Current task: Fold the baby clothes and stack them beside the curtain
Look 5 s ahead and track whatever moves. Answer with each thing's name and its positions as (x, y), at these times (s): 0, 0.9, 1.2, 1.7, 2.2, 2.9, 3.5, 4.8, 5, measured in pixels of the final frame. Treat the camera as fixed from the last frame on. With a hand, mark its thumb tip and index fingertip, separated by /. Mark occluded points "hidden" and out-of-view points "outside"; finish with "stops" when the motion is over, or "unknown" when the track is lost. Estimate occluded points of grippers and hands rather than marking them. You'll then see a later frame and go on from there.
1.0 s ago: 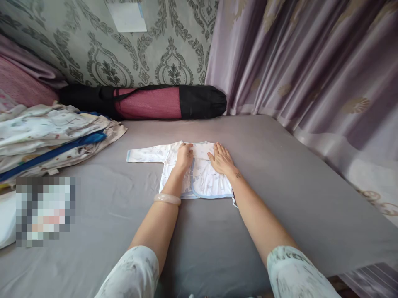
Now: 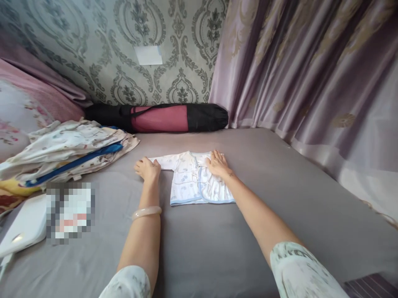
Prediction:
left hand: (156, 162)/(149, 161) (151, 162)/(149, 160) (148, 155)/(146, 155) (142, 157)/(143, 160) (145, 148)/(146, 149) (189, 146)/(190, 151) (179, 166)/(183, 156) (199, 165)/(197, 157) (196, 162)/(193, 155)
right hand: (205, 160)/(210, 153) (178, 153)/(179, 154) (178, 154)/(180, 155) (178, 155)/(177, 153) (172, 165)/(172, 157) (204, 151)/(197, 155) (202, 157)/(201, 157) (202, 163)/(200, 157) (205, 160)/(207, 154)

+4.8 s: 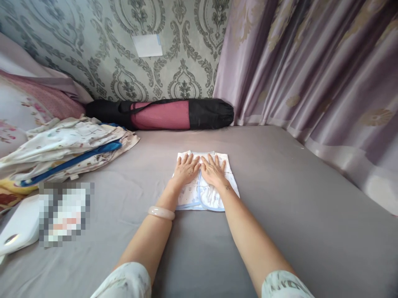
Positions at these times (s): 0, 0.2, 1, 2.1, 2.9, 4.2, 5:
white baby shirt with blue trim: (203, 182) (203, 181) (203, 181) (203, 179) (204, 185) (202, 185) (203, 165)
left hand: (200, 166)/(198, 157) (197, 163)/(194, 155) (197, 163)/(198, 155) (200, 192)/(201, 177) (169, 215)/(175, 206) (171, 203)/(176, 200) (176, 161)/(179, 157)
right hand: (203, 164)/(202, 157) (207, 161)/(210, 154) (205, 164)/(203, 156) (204, 188)/(203, 175) (244, 222)/(246, 224) (237, 204)/(229, 200) (231, 160)/(228, 155)

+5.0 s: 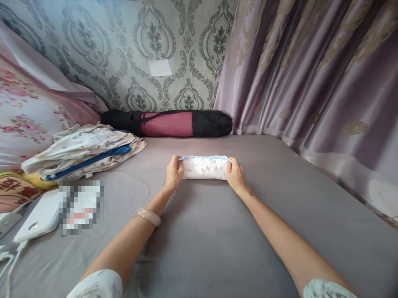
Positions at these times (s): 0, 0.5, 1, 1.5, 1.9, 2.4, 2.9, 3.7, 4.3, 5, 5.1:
left hand: (180, 162)/(183, 159) (184, 159)/(185, 157) (181, 158)/(181, 159) (199, 164)/(202, 165) (201, 166)/(200, 160) (199, 167)/(199, 159) (195, 166)/(193, 158) (191, 165)/(188, 158) (202, 167)/(201, 160) (190, 160)/(190, 154) (188, 160)/(188, 155)
right hand: (229, 163)/(227, 159) (226, 161)/(225, 159) (228, 162)/(228, 162) (205, 166)/(201, 160) (203, 168)/(201, 161) (205, 167)/(203, 160) (211, 167)/(212, 159) (216, 166)/(218, 159) (206, 167)/(203, 160) (217, 160)/(214, 156) (219, 160)/(216, 157)

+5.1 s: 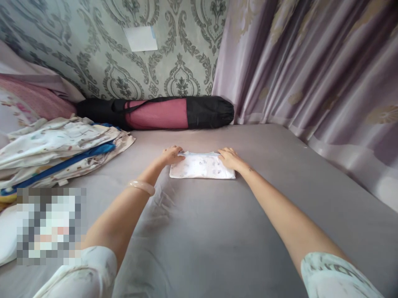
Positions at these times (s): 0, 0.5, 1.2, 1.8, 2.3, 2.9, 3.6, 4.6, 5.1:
white baby shirt with blue trim: (202, 166) (202, 164) (203, 192) (204, 187) (204, 187) (202, 187) (200, 187) (203, 188) (205, 189)
left hand: (183, 157)/(183, 151) (184, 156)/(181, 154) (159, 207)/(179, 197) (200, 185)/(200, 173) (199, 185)/(193, 172) (183, 184)/(181, 173) (180, 187)/(182, 177) (171, 179)/(176, 173) (164, 177)/(170, 172)
right hand: (219, 156)/(216, 152) (221, 157)/(220, 154) (246, 206)/(227, 202) (202, 188)/(201, 174) (207, 186)/(211, 173) (220, 185)/(222, 172) (210, 182)/(213, 170) (187, 184)/(191, 171) (176, 183)/(180, 171)

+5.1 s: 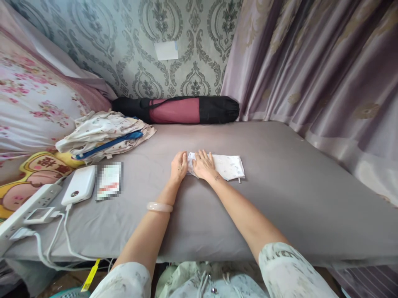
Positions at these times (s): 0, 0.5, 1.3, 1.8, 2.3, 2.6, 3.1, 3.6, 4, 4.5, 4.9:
white baby shirt with blue trim: (215, 166) (214, 166) (214, 166) (213, 166) (213, 166) (214, 160) (215, 164) (230, 173) (227, 179) (239, 173) (290, 172)
left hand: (185, 154)/(188, 153) (187, 154)/(192, 154) (208, 162)/(208, 157) (209, 164)/(208, 157) (196, 160)/(196, 154) (195, 151)/(195, 148) (189, 169)/(197, 168) (207, 160)/(203, 157) (211, 170)/(204, 174) (227, 165)/(219, 169) (280, 163)/(273, 167)
right hand: (193, 160)/(196, 153) (187, 163)/(188, 153) (215, 160)/(216, 153) (220, 162)/(222, 157) (232, 163)/(230, 159) (239, 157)/(236, 154) (244, 170)/(236, 172) (260, 164)/(258, 157) (256, 172)/(257, 176) (274, 176)/(276, 179) (329, 178)/(332, 179)

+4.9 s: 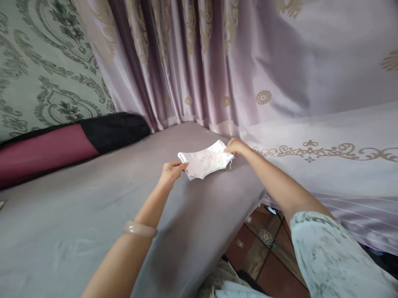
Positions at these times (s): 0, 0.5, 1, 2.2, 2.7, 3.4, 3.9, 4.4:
white baby shirt with blue trim: (206, 161) (220, 151) (217, 153) (219, 153) (222, 152) (218, 151) stops
left hand: (189, 163)/(187, 168) (207, 155)/(208, 158) (207, 157)/(208, 163) (205, 157)/(204, 160) (201, 159)/(200, 160) (151, 187)/(152, 189) (100, 213)/(104, 211) outside
right hand: (225, 154)/(227, 154) (235, 141)/(236, 139) (233, 143)/(232, 142) (214, 144)/(214, 141) (210, 148)/(209, 144) (201, 154)/(199, 149) (199, 161)/(194, 152) (177, 169)/(172, 154)

